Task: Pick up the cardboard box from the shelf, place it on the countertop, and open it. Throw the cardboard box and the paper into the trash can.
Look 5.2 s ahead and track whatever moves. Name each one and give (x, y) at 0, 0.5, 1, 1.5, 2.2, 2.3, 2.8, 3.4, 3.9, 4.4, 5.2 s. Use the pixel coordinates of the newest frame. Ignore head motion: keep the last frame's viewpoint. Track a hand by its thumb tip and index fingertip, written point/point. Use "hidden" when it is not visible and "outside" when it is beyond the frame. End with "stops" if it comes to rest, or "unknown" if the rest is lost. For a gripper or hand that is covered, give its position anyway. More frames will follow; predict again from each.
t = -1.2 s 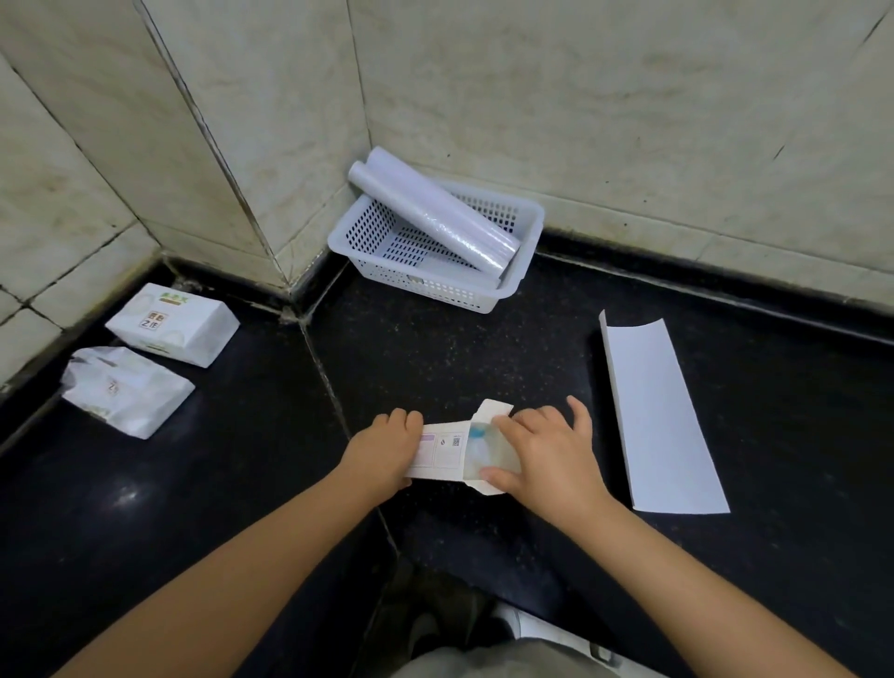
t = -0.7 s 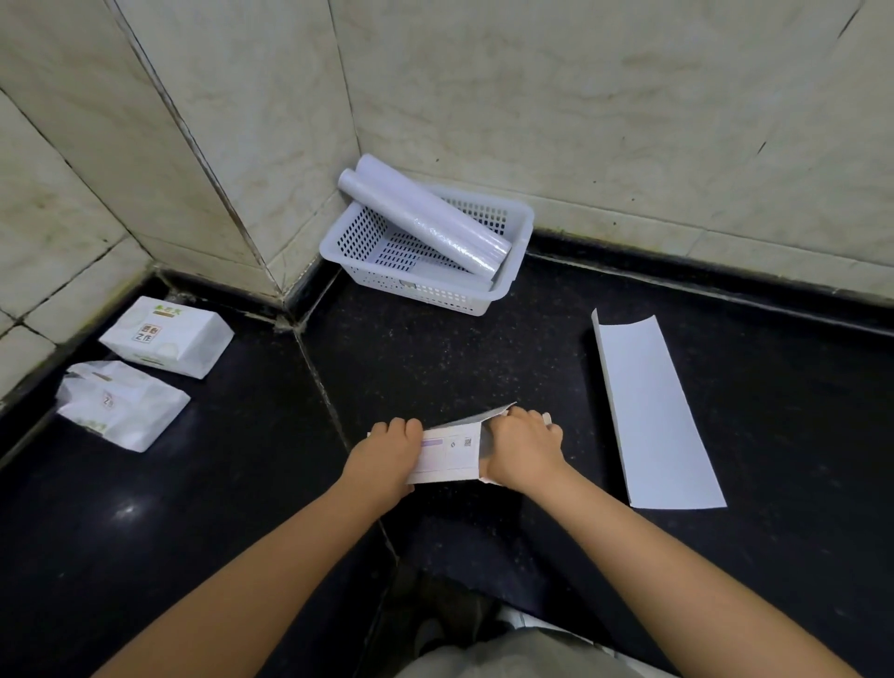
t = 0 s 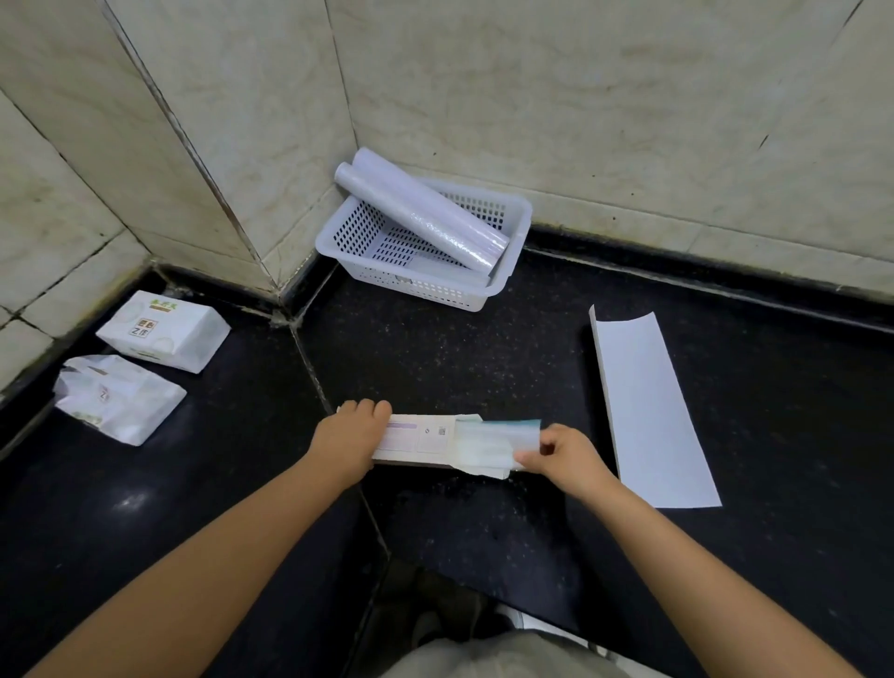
white and purple cardboard box: (412, 439) (408, 442) (429, 391) (418, 407) (418, 407) (418, 407) (418, 407) (418, 407) (418, 407) (433, 401) (460, 393)
short roll of translucent plastic bags: (492, 442) (480, 454) (500, 279) (471, 229) (491, 239) (482, 232) (429, 262) (433, 270) (417, 262) (405, 259) (405, 259)
short roll of translucent plastic bags: (444, 271) (444, 271) (444, 271) (442, 278) (447, 290) (431, 276) (359, 246) (410, 289) (396, 277) (395, 269) (395, 269)
left hand: (371, 455)/(383, 409) (364, 449)/(377, 405) (385, 403)/(391, 358) (405, 245)/(401, 251) (426, 262)/(404, 253) (410, 244)/(392, 238) (329, 220)/(320, 219) (374, 251)/(372, 257) (358, 238)/(359, 248) (425, 403)/(427, 346) (433, 408)/(433, 365)
right hand: (514, 456)/(535, 462) (502, 459)/(500, 450) (521, 290)/(522, 279) (497, 241)/(497, 239) (506, 244)/(504, 242) (498, 234)/(499, 229) (442, 261)/(442, 259) (463, 279)/(457, 286) (443, 271)/(444, 272) (499, 374)/(483, 353) (554, 382)/(556, 379)

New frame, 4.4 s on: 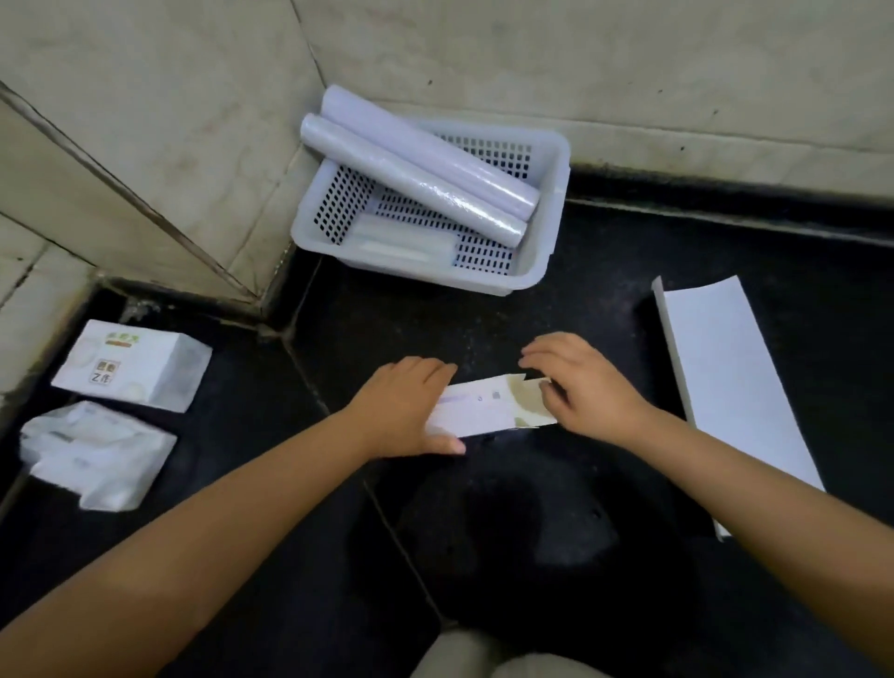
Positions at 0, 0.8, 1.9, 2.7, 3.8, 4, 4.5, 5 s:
white and purple cardboard box: (464, 410) (495, 397) (607, 393) outside hidden hidden hidden outside
white paper sheet: (735, 391) (735, 391) (726, 418) outside outside outside outside outside
left hand: (461, 439)/(453, 356) (471, 442)/(464, 383) (624, 431)/(580, 399) outside unknown
right hand: (550, 390)/(526, 364) (623, 397)/(622, 387) (892, 526)/(867, 529) outside unknown

